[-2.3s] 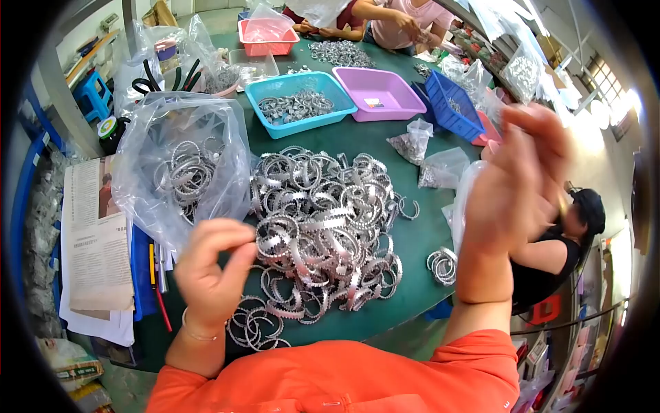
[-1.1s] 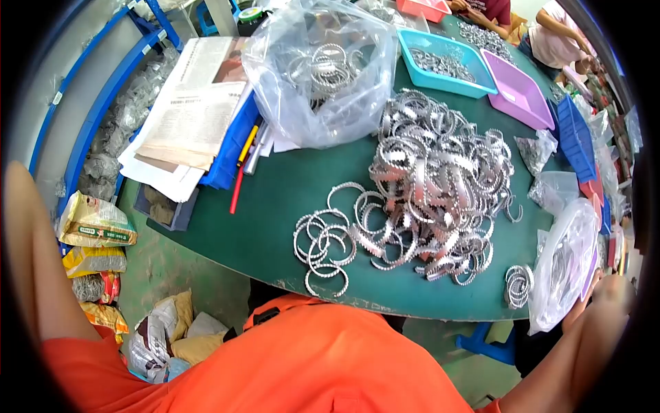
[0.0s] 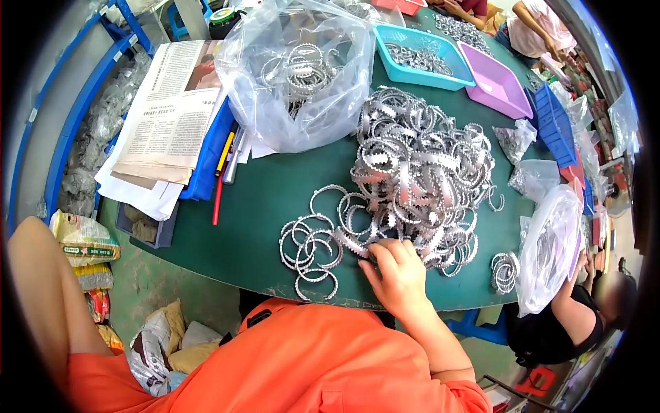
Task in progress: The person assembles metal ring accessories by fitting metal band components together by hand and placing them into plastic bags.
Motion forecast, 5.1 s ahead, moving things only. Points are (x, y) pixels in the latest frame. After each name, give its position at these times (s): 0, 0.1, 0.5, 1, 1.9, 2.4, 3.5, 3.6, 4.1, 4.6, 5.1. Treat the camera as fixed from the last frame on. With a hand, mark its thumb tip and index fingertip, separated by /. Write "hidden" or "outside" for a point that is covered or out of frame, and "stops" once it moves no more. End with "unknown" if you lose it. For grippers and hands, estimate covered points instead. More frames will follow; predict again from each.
serrated silver bangle: (354, 244) (352, 243) (357, 243) (346, 234) (339, 228) (340, 242) (345, 244) (345, 244) (346, 240) (342, 251) (342, 252)
right hand: (368, 263)/(374, 249) (369, 260)/(375, 247) (375, 253)/(382, 238) (387, 234)/(367, 227) (363, 237)/(371, 219) (370, 237)/(362, 236) (374, 237)/(361, 238) (374, 237)/(361, 238) (370, 248)/(365, 234) (353, 274)/(375, 241) (357, 273)/(371, 252)

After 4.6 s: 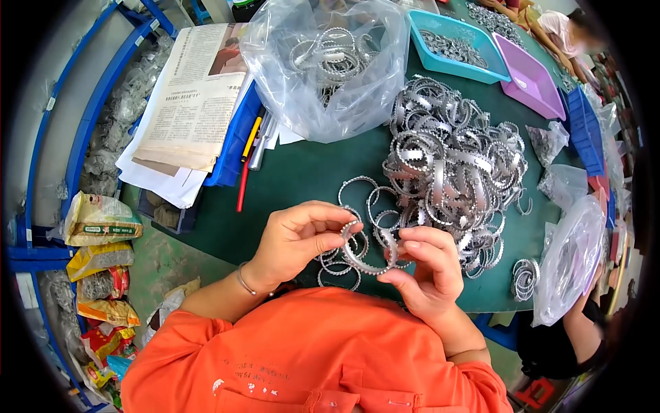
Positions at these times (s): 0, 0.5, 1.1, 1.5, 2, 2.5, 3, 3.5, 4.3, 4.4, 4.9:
serrated silver bangle: (369, 249) (368, 251) (372, 250) (378, 250) (376, 181) (389, 226) (392, 170) (340, 77) stops
serrated silver bangle: hidden hidden hidden hidden hidden hidden hidden (347, 222) (364, 248) stops
left hand: (340, 241)/(348, 216) (337, 246)/(345, 226) (338, 249)/(339, 238) (349, 266)/(348, 235) (343, 211)/(351, 200) (372, 226)/(390, 205) (361, 179)/(374, 160) (346, 219)/(346, 207) (345, 235)/(353, 224) stops
right hand: (378, 275)/(404, 244) (382, 274)/(399, 256) (390, 261)/(398, 245) (386, 260)/(396, 241) (385, 252)/(388, 223) (392, 248)/(396, 230) (419, 243)/(419, 231) (407, 251)/(404, 246) (392, 245)/(383, 234) (393, 244)/(383, 235) (385, 253)/(381, 237)

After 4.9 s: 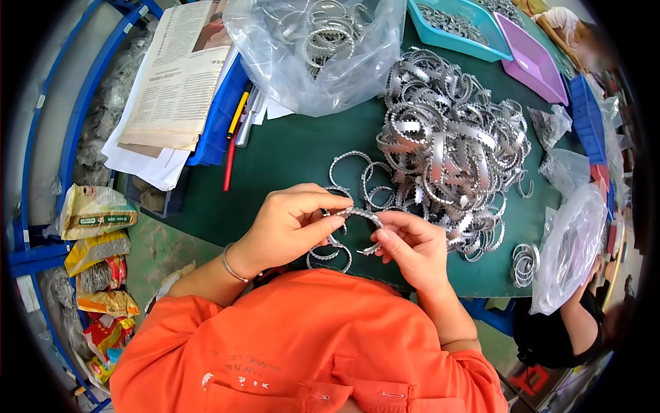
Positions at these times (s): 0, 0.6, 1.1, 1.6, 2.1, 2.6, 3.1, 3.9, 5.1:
serrated silver bangle: (355, 230) (360, 224) (366, 227) (366, 221) (373, 227) (368, 234) (369, 236) (381, 244) (330, 9)
left hand: (337, 218)/(349, 203) (331, 216)/(345, 210) (336, 211)/(346, 200) (321, 206)/(345, 200) (330, 224)/(344, 215) (333, 221)/(350, 210) (331, 227)/(345, 202) (368, 277)/(365, 258) (335, 206)/(340, 191)
right hand: (380, 234)/(376, 216) (386, 222)/(388, 209) (396, 230)/(387, 231) (403, 218)/(386, 225) (397, 229)/(398, 201) (366, 265)/(385, 217) (375, 263)/(393, 240) (389, 237)/(381, 215) (366, 229)/(374, 197)

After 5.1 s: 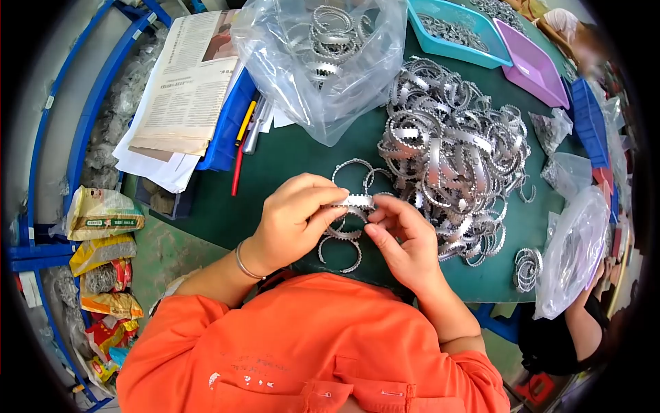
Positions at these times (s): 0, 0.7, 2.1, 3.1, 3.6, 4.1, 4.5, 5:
serrated silver bangle: (353, 204) (364, 207) (371, 216) (366, 235) (433, 197) hidden hidden hidden
serrated silver bangle: hidden hidden hidden hidden (351, 239) (346, 241) (358, 229) (365, 233)
left hand: (337, 209)/(341, 194) (344, 218)/(347, 176) (346, 223)/(348, 206) (337, 234)/(347, 227) (347, 223)/(355, 199) (332, 255)/(339, 227) (341, 237)/(343, 226) (349, 244)/(352, 227)
right hand: (367, 232)/(375, 202) (380, 229)/(387, 215) (385, 222)/(380, 202) (371, 249)/(375, 229) (467, 224)/(467, 217) (502, 42)/(495, 26) (380, 248)/(380, 224) (379, 244)/(383, 226)

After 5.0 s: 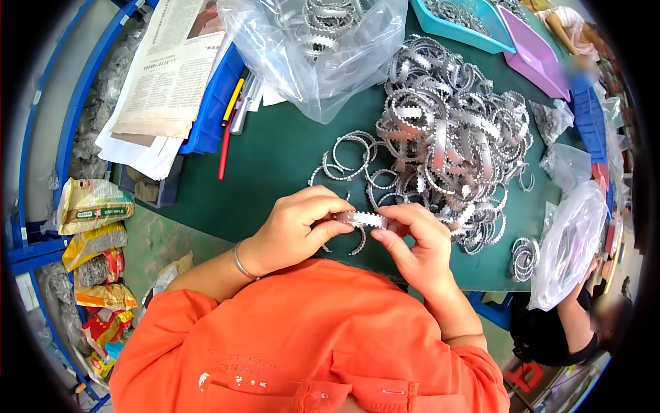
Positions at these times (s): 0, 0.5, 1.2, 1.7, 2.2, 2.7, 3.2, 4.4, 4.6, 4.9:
serrated silver bangle: (362, 220) (361, 220) (364, 218) (361, 228) (368, 232) (365, 229) (364, 225) (393, 246) (482, 253) (539, 255)
serrated silver bangle: (344, 236) (344, 236) (344, 236) hidden hidden hidden hidden hidden (365, 239) (357, 241)
left hand: (345, 231)/(348, 213) (346, 224)/(353, 201) (346, 232)/(349, 207) (352, 248)/(357, 216) (350, 251)/(360, 224) (349, 251)/(363, 231) (348, 242)/(361, 224) (361, 246)/(362, 235) (360, 245)/(364, 233) (348, 240)/(351, 221)
right hand: (377, 232)/(382, 213) (369, 239)/(375, 212) (381, 229)/(384, 213) (375, 236)/(371, 221) (375, 234)/(368, 215) (371, 234)/(366, 209) (373, 226)/(370, 203) (425, 233)/(401, 218) (483, 253)/(495, 223) (543, 258)/(563, 244)

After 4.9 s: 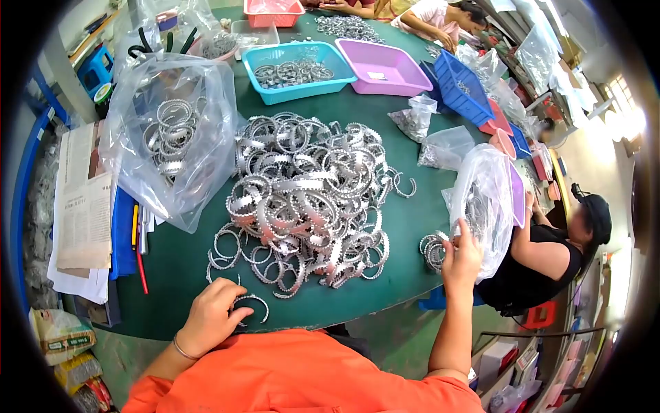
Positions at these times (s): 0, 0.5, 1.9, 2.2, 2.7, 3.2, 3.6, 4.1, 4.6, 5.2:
serrated silver bangle: (441, 244) (436, 240) (408, 248) stops
serrated silver bangle: (250, 311) (245, 309) (240, 295) (242, 289) (238, 293) (239, 293) (254, 316) (248, 309) stops
serrated silver bangle: (224, 271) (224, 271) (224, 271) (224, 271) (224, 271) (224, 271) (224, 271) (240, 289) (243, 276) (242, 289)
left hand: (248, 311)/(242, 297) (238, 299)/(237, 297) (235, 307)/(225, 284) (228, 305)/(227, 291) (224, 302)/(222, 288) (223, 304)/(222, 291) (230, 330)/(232, 325) (225, 305)/(224, 300) (217, 286)/(213, 272) (212, 286)/(221, 288)
right hand: (448, 243)/(461, 221) (426, 237)/(435, 226) (256, 299)/(250, 286) (262, 295)/(255, 283) (259, 298)/(250, 279) (259, 297)/(250, 281) (260, 302)/(252, 292) (252, 298)/(240, 281) (256, 285)/(248, 271) (263, 275)/(247, 271)

